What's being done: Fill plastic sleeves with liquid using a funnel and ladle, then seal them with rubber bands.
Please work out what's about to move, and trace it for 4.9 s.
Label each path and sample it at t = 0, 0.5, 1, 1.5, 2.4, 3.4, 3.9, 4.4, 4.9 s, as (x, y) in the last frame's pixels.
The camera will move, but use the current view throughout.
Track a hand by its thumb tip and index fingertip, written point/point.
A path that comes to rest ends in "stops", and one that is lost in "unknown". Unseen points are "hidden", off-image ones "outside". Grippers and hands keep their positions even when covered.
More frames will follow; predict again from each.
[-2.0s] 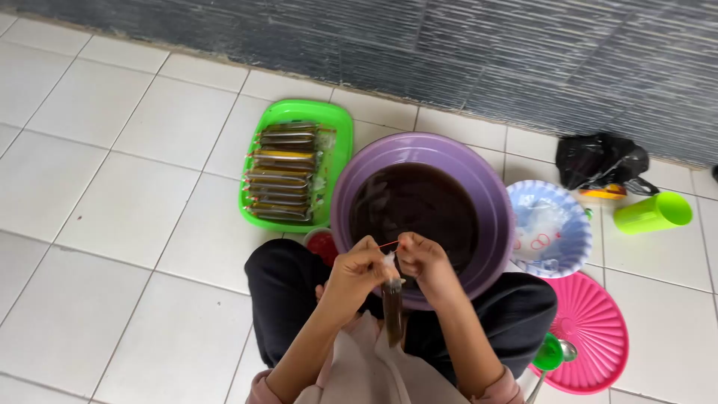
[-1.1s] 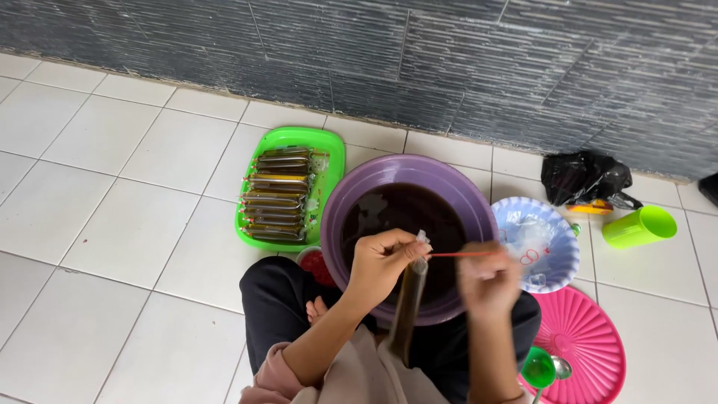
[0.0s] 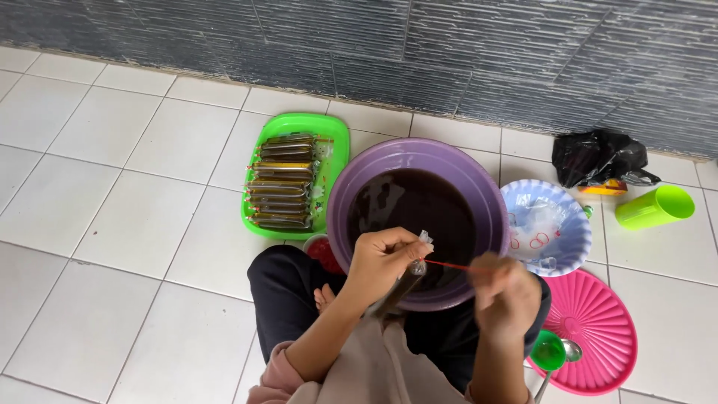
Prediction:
plastic sleeve filled with brown liquid: (402, 287) (415, 275) (422, 282) (418, 258) (407, 257) (399, 256) (398, 265) (405, 266) (404, 278)
red rubber band: (447, 265) (450, 265) (447, 281) (436, 270) (407, 259) (409, 260) hidden hidden hidden
left hand: (432, 246)/(427, 254) (438, 249)/(435, 257) (440, 259)/(435, 266) (427, 256)/(425, 259) (410, 257)/(422, 263) (386, 235)/(389, 236) (395, 245)/(399, 251) (408, 249)/(412, 257) (416, 266)/(409, 268)
right hand: (501, 270)/(486, 293) (495, 276)/(486, 298) (489, 297)/(474, 313) (468, 274)/(456, 289) (399, 295)/(396, 288) (434, 266)/(424, 283) (416, 261)/(402, 252) (411, 266)/(410, 270) (418, 273)/(422, 269)

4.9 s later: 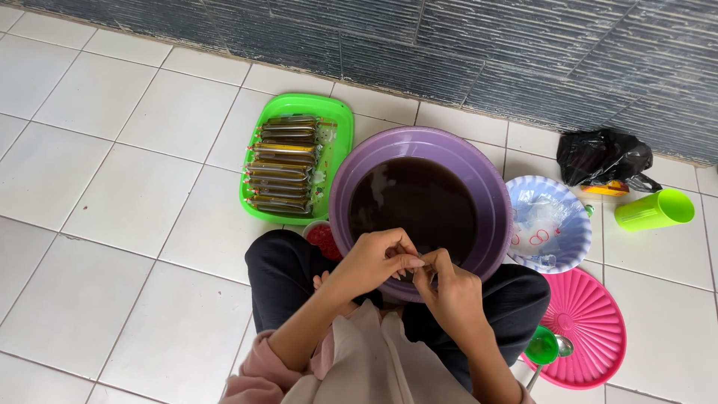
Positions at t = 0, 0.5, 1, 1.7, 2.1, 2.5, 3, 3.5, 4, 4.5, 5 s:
plastic sleeve filled with brown liquid: (408, 273) (411, 275) (415, 265) (430, 226) (437, 260) (440, 277) (432, 258) (428, 273) (443, 297) (457, 290) (444, 267)
red rubber band: hidden hidden hidden (454, 255) (443, 246) (447, 247) (437, 242) (436, 259) (455, 287) (463, 278) (456, 249)
left hand: (423, 261)/(415, 263) (430, 278)/(429, 271) (427, 251)/(423, 251) (454, 254)/(464, 264) (434, 253)/(422, 240) (438, 255)/(423, 245) (423, 244)/(428, 229) (417, 242)/(430, 257) (447, 271)/(447, 282) (465, 283)/(464, 284) (438, 258)/(435, 256)
right hand: (422, 268)/(426, 264) (430, 269)/(430, 265) (431, 268)/(438, 258) (455, 241)/(469, 222) (446, 248)/(472, 229) (449, 249)/(482, 251) (461, 258)/(461, 246) (454, 268)/(450, 271) (487, 277)/(502, 276) (475, 262)/(465, 228) (454, 268)/(481, 247)

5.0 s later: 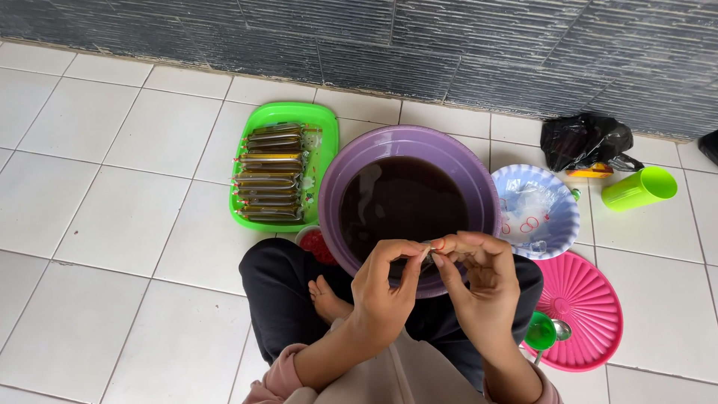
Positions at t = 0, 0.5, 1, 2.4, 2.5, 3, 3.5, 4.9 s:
plastic sleeve filled with brown liquid: (427, 261) (420, 261) (406, 256) hidden hidden hidden hidden hidden
red rubber band: (438, 244) (422, 246) (408, 248) hidden hidden hidden hidden hidden
left hand: (421, 253)/(417, 252) (421, 253)/(415, 253) (397, 244)/(378, 233) (261, 157)/(250, 146) (264, 155)/(255, 151) (285, 178)/(276, 164) (422, 242)/(420, 222) (519, 244)/(519, 237)
right hand: (438, 262)/(462, 239) (430, 256)/(446, 265) (436, 257)/(443, 241) (290, 156)/(299, 140) (289, 156)/(296, 141) (288, 169)/(291, 157) (431, 247)/(429, 229) (514, 240)/(521, 245)

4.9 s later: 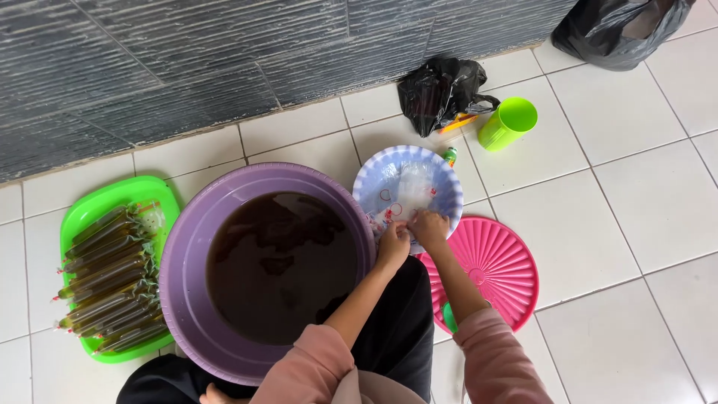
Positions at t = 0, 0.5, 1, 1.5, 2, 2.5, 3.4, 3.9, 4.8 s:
clear plastic sleeve: (411, 221) (415, 230) (428, 266) (434, 289) (295, 379) outside (267, 398) (302, 374) outside
green plastic funnel: (449, 316) (449, 316) (449, 316) (460, 313) (391, 314) (258, 363) (383, 374) (241, 353) outside
metal ladle: (480, 302) (480, 302) (480, 302) (480, 302) hidden hidden (473, 309) (467, 240) (281, 291)
left hand: (406, 232)/(406, 222) (401, 210)/(410, 207) (417, 230)/(420, 232) (441, 286)/(438, 285) (307, 347)/(303, 335) outside/(197, 397) (377, 400)/(351, 363) (263, 366)/(197, 360) outside
right hand: (409, 220)/(417, 221) (427, 232)/(423, 225) (456, 294)/(449, 279) (466, 324)/(480, 318) (400, 302)/(394, 294) (254, 353)/(243, 336) (461, 333)/(486, 336) (448, 287)/(456, 279) (296, 290)/(310, 288)

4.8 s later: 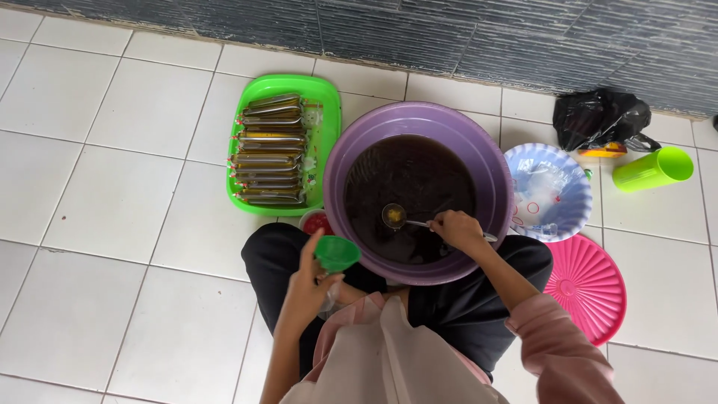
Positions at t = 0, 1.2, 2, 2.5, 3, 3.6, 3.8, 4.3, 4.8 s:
clear plastic sleeve: (330, 296) (406, 228) (374, 244) (399, 242) (422, 240) (420, 245) (419, 242) (407, 236) (405, 233)
green plastic funnel: (335, 254) (417, 190) (378, 204) (407, 201) (436, 207) (435, 204) (431, 205) (416, 200) (413, 199)
metal ladle: (406, 220) (492, 133) (432, 217) (470, 180) (467, 184) (473, 152) (468, 163) (435, 221) (472, 170)
left hand: (341, 275)/(322, 230) (411, 207)/(395, 165) (373, 220)/(357, 176) (403, 220)/(384, 170) (436, 225)/(420, 172) (436, 226)/(416, 169) (432, 227)/(411, 170) (420, 219)/(396, 165) (414, 218)/(393, 167)
right hand: (429, 222)/(435, 227) (511, 173)/(517, 169) (448, 216)/(455, 223) (499, 181)/(507, 182) (508, 190)/(525, 183) (504, 175)/(517, 175) (486, 184)/(492, 180) (449, 220)/(453, 221) (507, 185)/(508, 179)

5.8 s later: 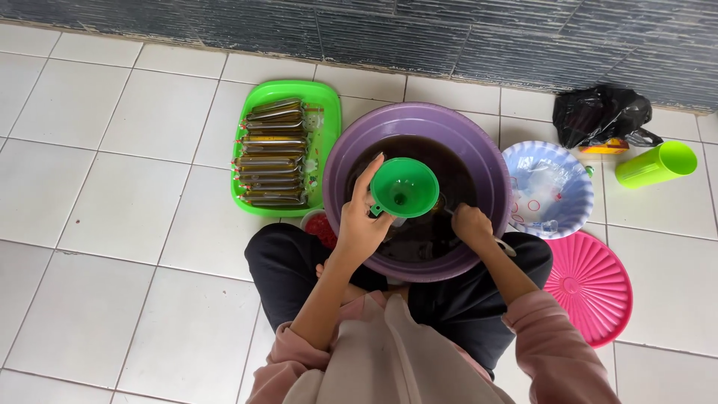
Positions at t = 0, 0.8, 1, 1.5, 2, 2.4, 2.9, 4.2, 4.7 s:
green plastic funnel: (404, 187) (404, 187) (409, 190) (414, 198) (416, 199) (414, 196) (411, 191) (410, 193) (406, 199)
metal ladle: (449, 211) (468, 174) (457, 179) (443, 185) (443, 177) (442, 168) (458, 156) (442, 180) (460, 176)
left hand: (402, 205)/(378, 159) (399, 207)/(384, 164) (408, 208)/(391, 164) (411, 214)/(400, 165) (414, 214)/(400, 166) (414, 213)/(399, 166) (416, 210)/(394, 160) (417, 212)/(394, 160) (414, 220)/(394, 167)
right hand: (461, 214)/(462, 215) (500, 179)/(501, 180) (488, 182)/(490, 182) (476, 192)/(484, 187) (479, 188)/(488, 179) (485, 184)/(488, 176) (482, 171)/(480, 163) (474, 194)/(479, 189) (485, 188)/(491, 189)

